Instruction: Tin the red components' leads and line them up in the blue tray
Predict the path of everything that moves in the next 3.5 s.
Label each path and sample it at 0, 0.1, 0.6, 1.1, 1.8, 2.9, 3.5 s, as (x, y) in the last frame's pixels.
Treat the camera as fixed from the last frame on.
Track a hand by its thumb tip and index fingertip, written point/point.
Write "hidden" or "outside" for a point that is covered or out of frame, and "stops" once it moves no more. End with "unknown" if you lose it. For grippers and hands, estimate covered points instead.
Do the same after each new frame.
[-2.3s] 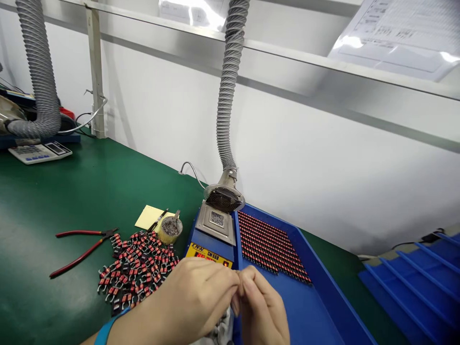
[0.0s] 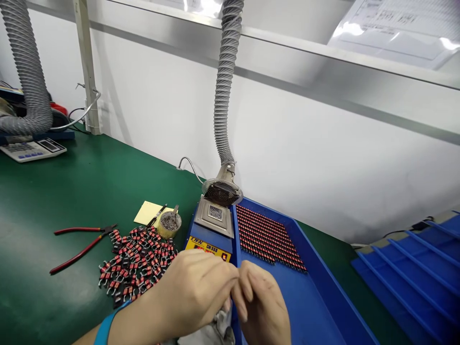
red and black coil component: hidden hidden (207, 271) (223, 257) (212, 265) (227, 205) (217, 205)
left hand: (232, 275)/(235, 290) (230, 271)/(236, 286) (231, 269)/(227, 287) (234, 268)/(239, 240) (221, 246)/(221, 232) (159, 276)/(167, 278) (186, 210)/(187, 209)
right hand: (248, 264)/(242, 301) (256, 268)/(245, 300) (282, 268)/(275, 279) (232, 262)/(227, 246) (218, 260)/(216, 256) (222, 207)/(227, 207) (216, 206)/(215, 205)

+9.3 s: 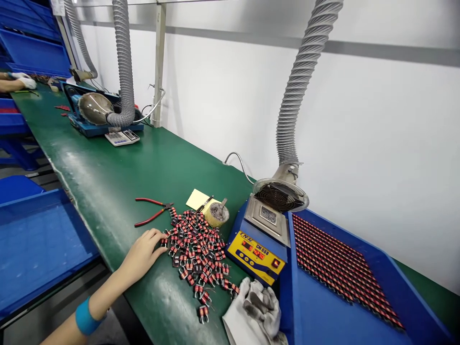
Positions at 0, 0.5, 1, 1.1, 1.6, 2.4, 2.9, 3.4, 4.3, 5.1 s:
red and black coil component: (164, 241) (285, 262) (307, 282) (311, 275) (319, 273) (321, 293) (319, 286) (298, 272) (293, 265) (294, 265)
left hand: (166, 244)/(167, 241) (300, 286)/(298, 266) (351, 286)/(338, 289) (339, 260)/(324, 272) (341, 291)/(332, 250) (334, 332)/(336, 267) (323, 304)/(338, 271) (329, 285)/(325, 299) (326, 274)/(320, 290) (328, 275)/(319, 288)

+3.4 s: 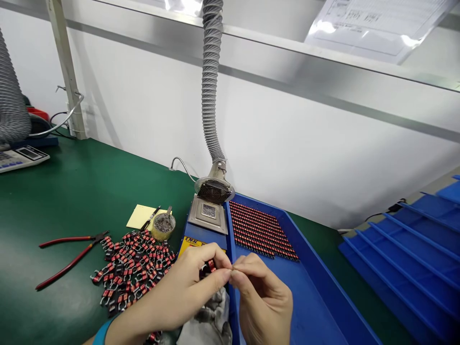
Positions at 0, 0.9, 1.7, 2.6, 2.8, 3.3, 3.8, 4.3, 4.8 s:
red and black coil component: (210, 266) (205, 262) (206, 261) (207, 266) (212, 273) (212, 275) stops
left hand: (231, 268)/(229, 283) (228, 259)/(225, 276) (228, 259)/(224, 275) (228, 259)/(226, 278) (227, 269)/(232, 285) (228, 265)/(231, 280) (229, 270)/(234, 283) stops
right hand: (230, 268)/(232, 274) (233, 266)/(234, 259) (232, 272)/(229, 276) (234, 274)/(234, 264) (234, 272)/(227, 274) (236, 273)/(231, 274) (236, 276)/(232, 276) (235, 276)/(234, 272) (235, 275)/(235, 269)

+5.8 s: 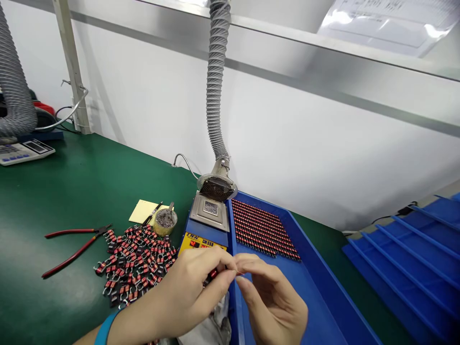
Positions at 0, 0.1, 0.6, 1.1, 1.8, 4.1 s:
red and black coil component: (213, 274) (214, 275) (213, 272) (209, 262) (208, 258) (225, 198)
left hand: (231, 268)/(236, 284) (231, 269)/(235, 284) (234, 269)/(232, 287) (231, 265)/(232, 274) (219, 237)/(218, 243) unknown
right hand: (238, 272)/(239, 272) (239, 275)/(241, 275) (236, 274)/(237, 268) (280, 268)/(275, 282) (214, 258)/(217, 251) (218, 198)/(221, 199)

